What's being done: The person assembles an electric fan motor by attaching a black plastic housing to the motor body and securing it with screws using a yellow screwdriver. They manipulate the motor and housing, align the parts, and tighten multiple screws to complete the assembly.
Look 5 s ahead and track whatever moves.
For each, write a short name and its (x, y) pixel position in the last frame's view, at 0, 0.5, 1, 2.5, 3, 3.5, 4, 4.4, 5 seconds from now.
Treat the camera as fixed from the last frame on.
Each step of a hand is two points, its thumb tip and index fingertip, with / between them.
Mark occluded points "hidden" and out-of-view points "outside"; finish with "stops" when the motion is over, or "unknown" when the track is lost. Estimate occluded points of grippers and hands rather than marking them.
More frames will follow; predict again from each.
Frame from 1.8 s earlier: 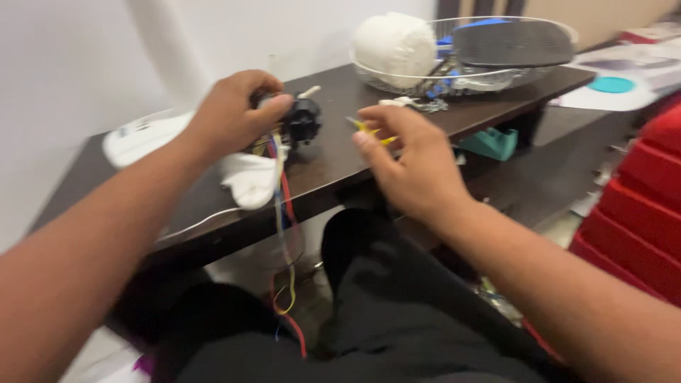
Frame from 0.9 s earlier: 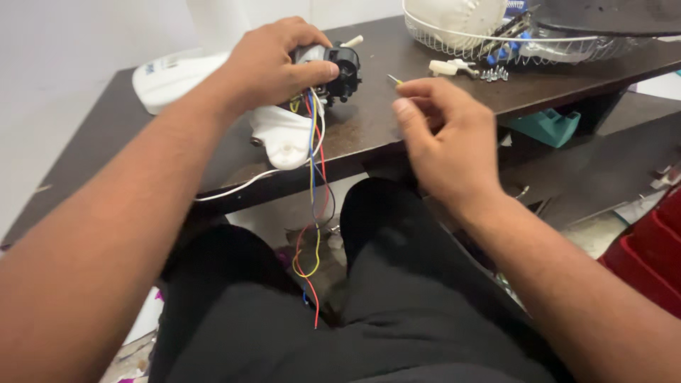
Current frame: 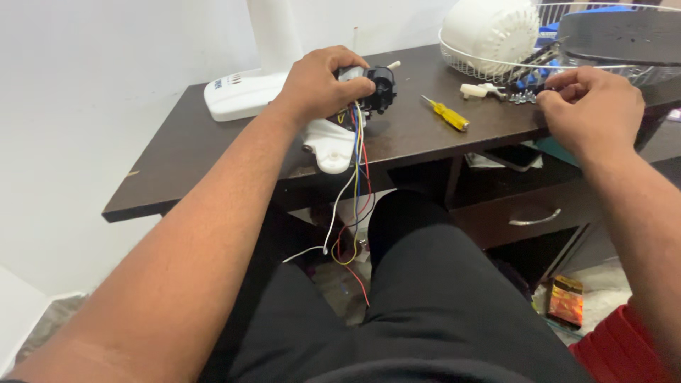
right hand: (547, 99)/(553, 92) (545, 94)/(551, 84) (541, 100)/(547, 84) (535, 97)/(544, 89) (532, 98)/(543, 89) (532, 99)/(543, 91) (533, 99)/(544, 91) (551, 104)/(560, 94) (536, 133)/(556, 104)

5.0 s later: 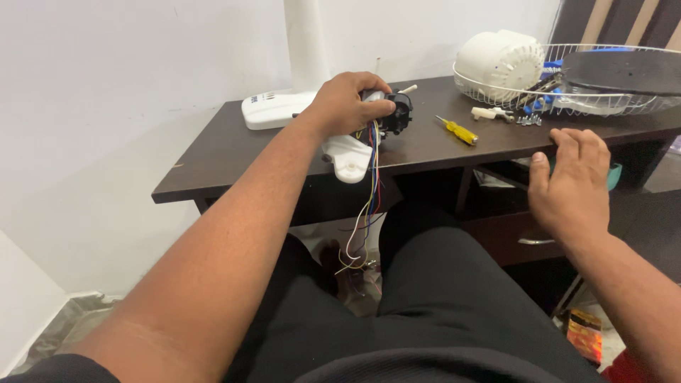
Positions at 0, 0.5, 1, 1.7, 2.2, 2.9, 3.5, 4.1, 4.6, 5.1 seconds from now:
left hand: (390, 110)/(385, 98) (384, 117)/(382, 77) (376, 113)/(366, 80) (371, 110)/(369, 79) (363, 111)/(363, 78) (376, 112)/(357, 81) stops
right hand: (537, 157)/(555, 132) (520, 180)/(555, 132) (545, 170)/(553, 137) (541, 130)/(548, 116) stops

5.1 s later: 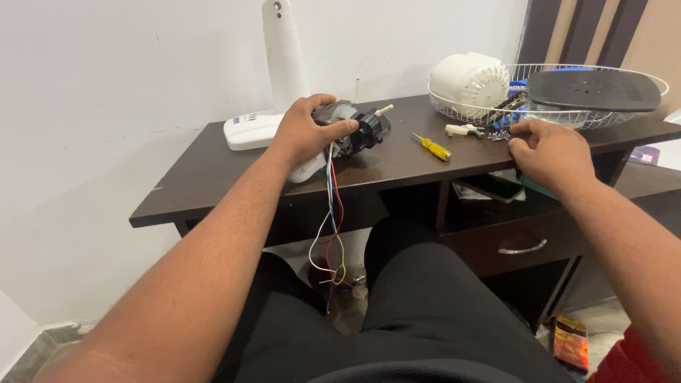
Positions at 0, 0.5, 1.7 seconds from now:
left hand: (356, 128)/(332, 103) (356, 130)/(333, 104) (267, 197)/(247, 171)
right hand: (513, 144)/(515, 133) (515, 145)/(518, 132) (471, 223)/(489, 194)

